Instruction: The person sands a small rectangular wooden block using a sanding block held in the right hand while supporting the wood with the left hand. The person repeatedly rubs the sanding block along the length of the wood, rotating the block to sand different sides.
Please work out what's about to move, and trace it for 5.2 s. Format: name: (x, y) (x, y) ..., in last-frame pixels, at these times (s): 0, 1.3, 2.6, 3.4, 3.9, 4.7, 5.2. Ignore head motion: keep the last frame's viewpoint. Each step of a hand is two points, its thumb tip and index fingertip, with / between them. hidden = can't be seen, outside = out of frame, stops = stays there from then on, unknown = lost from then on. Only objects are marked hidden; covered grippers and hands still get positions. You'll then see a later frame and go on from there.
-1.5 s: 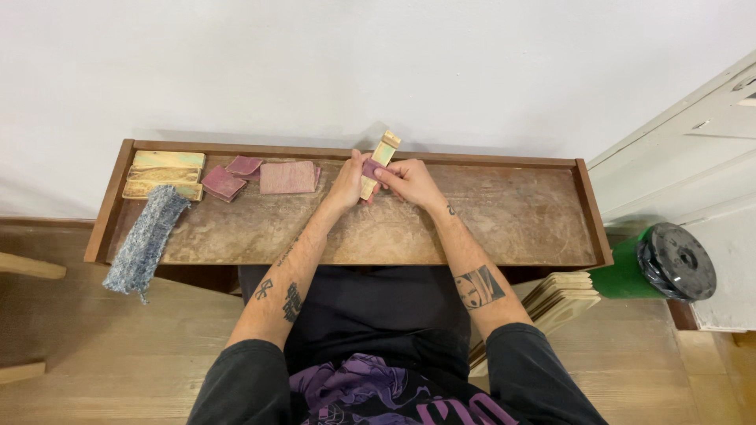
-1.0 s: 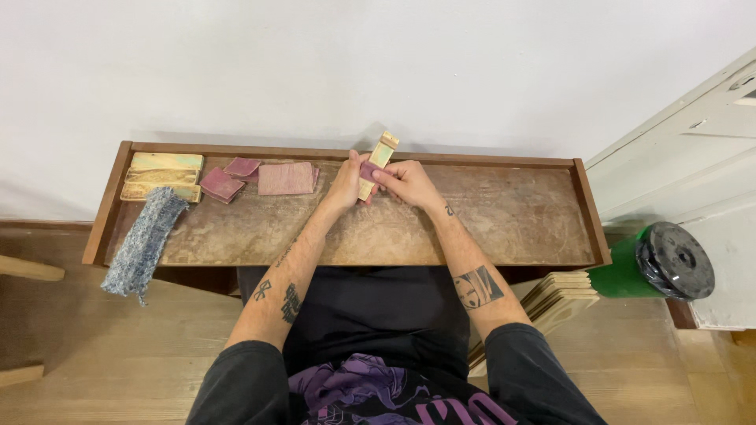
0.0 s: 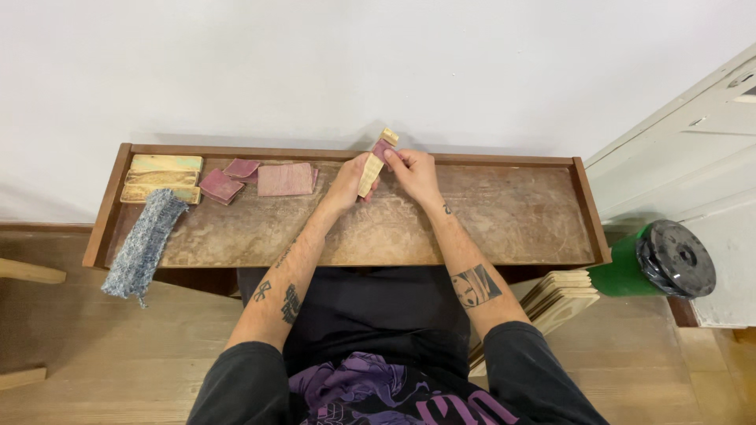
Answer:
small folded purple sandpaper: (383, 149) (393, 140) (376, 158) (399, 137) (381, 149) (374, 164) (382, 152)
left hand: (362, 152)/(385, 161) (376, 187)/(388, 153) (378, 187)/(388, 143) (377, 189)/(385, 146) (380, 188)/(387, 144) (377, 186)/(387, 151) (380, 185)/(390, 151)
right hand: (383, 154)/(386, 171) (390, 149)/(392, 168) (387, 155)/(390, 173) (396, 144)/(393, 164) (384, 154)/(388, 174) (382, 157)/(385, 175) (388, 153)/(390, 173)

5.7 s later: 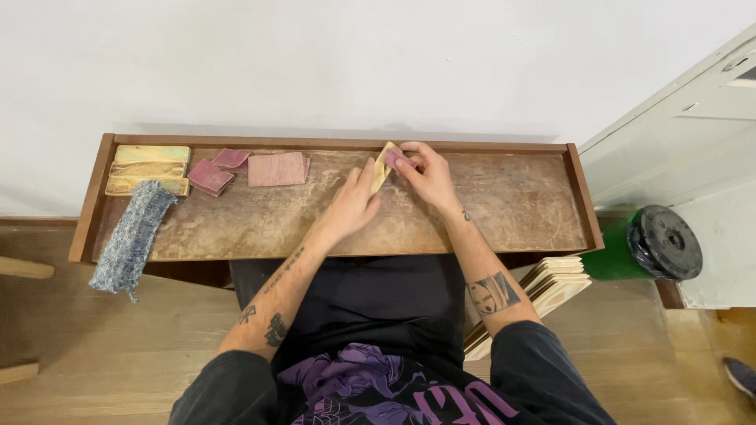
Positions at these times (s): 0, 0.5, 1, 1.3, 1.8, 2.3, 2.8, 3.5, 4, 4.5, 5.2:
small pale wooden block: (382, 169) (376, 186) stops
small folded purple sandpaper: (395, 158) (380, 180) (374, 184) (369, 198) (380, 173) (376, 179) (369, 198) (378, 168) (371, 176) (361, 199) (376, 169)
left hand: (380, 198)/(377, 159) (377, 203)/(371, 200) (379, 224)/(377, 211) stops
right hand: (399, 160)/(401, 156) (387, 194)/(379, 174) (389, 199)/(374, 188) (388, 208)/(368, 199) (390, 193)/(373, 183) (385, 196)/(373, 190) (383, 205)/(369, 199) (385, 189)/(372, 181) (382, 190)/(371, 185) (376, 198)/(365, 194) (383, 187)/(372, 183)

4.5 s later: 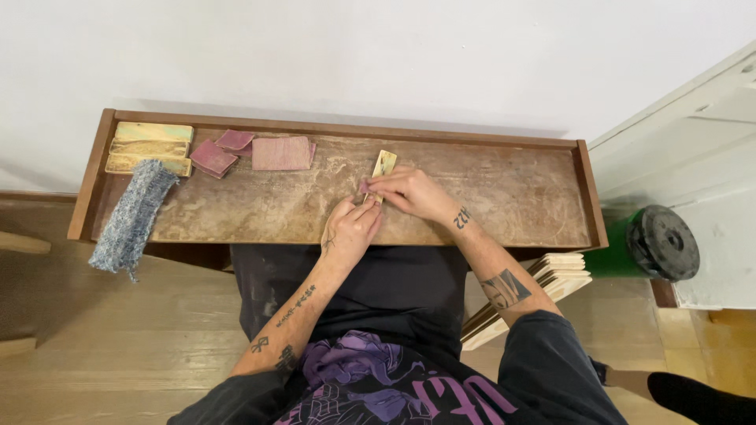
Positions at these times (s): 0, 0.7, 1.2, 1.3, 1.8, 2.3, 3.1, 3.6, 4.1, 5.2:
small folded purple sandpaper: (365, 188) (381, 157) (374, 168) (378, 163) (388, 160) (383, 160) (373, 184) (384, 161) (382, 164) (373, 183)
right hand: (380, 187)/(370, 184) (387, 177)/(377, 173) (383, 178)/(373, 177) (385, 175)/(376, 172) (392, 179)/(382, 173) (392, 179)/(380, 172) (390, 188)/(377, 182) (394, 177)/(380, 168) (393, 182)/(378, 175) (388, 186)/(374, 182)

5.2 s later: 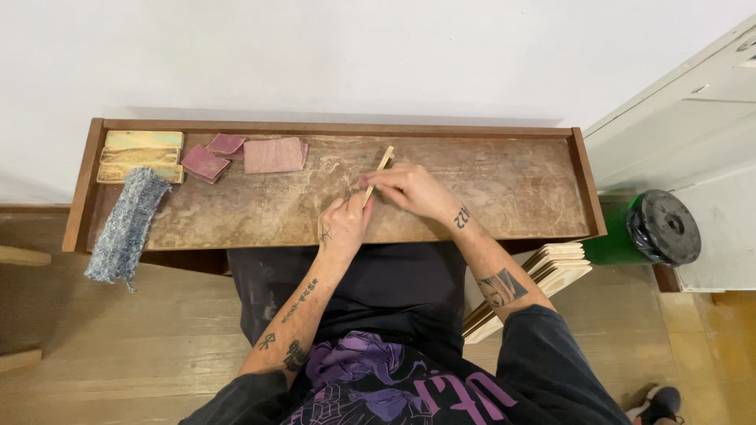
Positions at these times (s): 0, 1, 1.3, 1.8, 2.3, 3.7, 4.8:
small folded purple sandpaper: (365, 182) (375, 158) (378, 155) (375, 160) (363, 186) (369, 176) (377, 158)
right hand: (380, 184)/(366, 181) (384, 177)/(371, 171) (382, 171)/(373, 165) (381, 175)/(374, 170) (376, 184)/(369, 183) (377, 180)/(371, 179) (380, 175)/(373, 173)

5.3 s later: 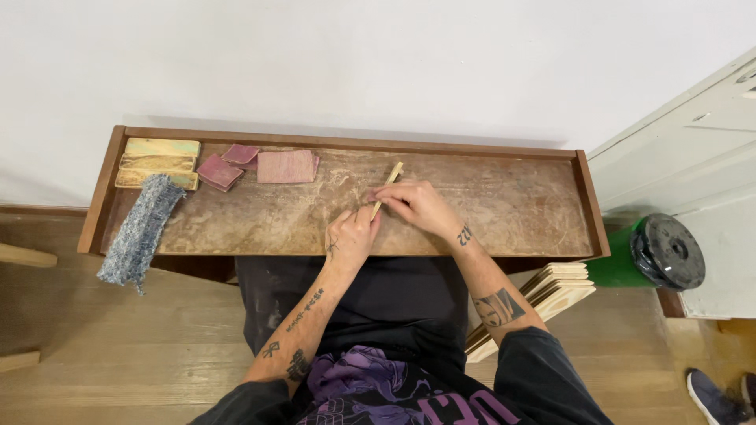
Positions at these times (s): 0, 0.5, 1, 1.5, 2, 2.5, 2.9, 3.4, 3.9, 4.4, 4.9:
small folded purple sandpaper: (372, 195) (383, 174) (379, 184) (371, 196) (387, 163) (377, 193) (388, 176) (376, 197) (392, 168) (382, 189) (383, 187)
right hand: (383, 196)/(378, 194) (387, 185)/(381, 183) (384, 191)/(377, 190) (385, 193)/(378, 191) (390, 181)/(384, 179) (387, 191)/(379, 190) (391, 186)/(383, 179) (390, 195)/(381, 186) (396, 183)/(389, 174) (389, 196)/(380, 188) (393, 191)/(383, 180)

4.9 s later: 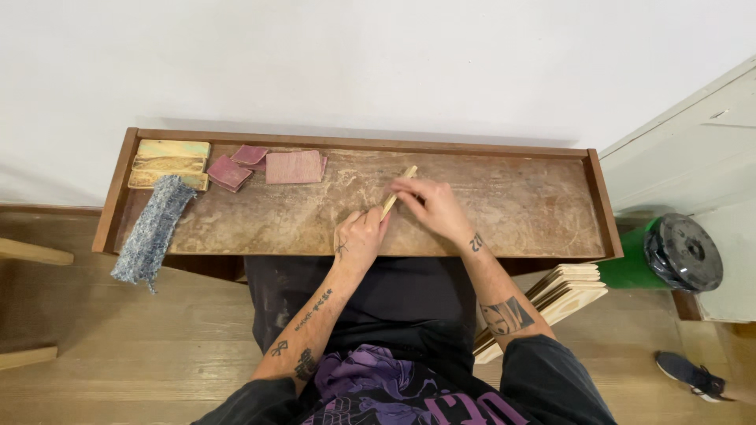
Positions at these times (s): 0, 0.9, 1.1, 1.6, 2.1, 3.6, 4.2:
small folded purple sandpaper: (391, 187) (389, 186) (411, 166) (385, 192) (398, 176) (409, 166) (411, 163)
right hand: (401, 191)/(391, 180) (398, 196)/(389, 176) (407, 185)/(400, 168) (395, 199)/(385, 189) (402, 186)/(395, 173) stops

